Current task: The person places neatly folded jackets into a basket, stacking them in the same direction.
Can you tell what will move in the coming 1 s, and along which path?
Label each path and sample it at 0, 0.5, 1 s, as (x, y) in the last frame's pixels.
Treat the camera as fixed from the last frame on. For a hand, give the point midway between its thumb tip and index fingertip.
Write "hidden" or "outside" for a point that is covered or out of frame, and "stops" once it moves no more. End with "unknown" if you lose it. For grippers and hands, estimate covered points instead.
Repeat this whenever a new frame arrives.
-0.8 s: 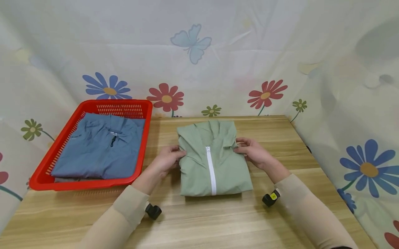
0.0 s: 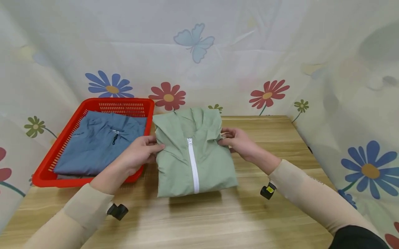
folded light green jacket with white zipper: (193, 152) (179, 148) (155, 138)
left hand: (164, 142) (150, 137) (130, 127)
right hand: (213, 137) (203, 133) (186, 125)

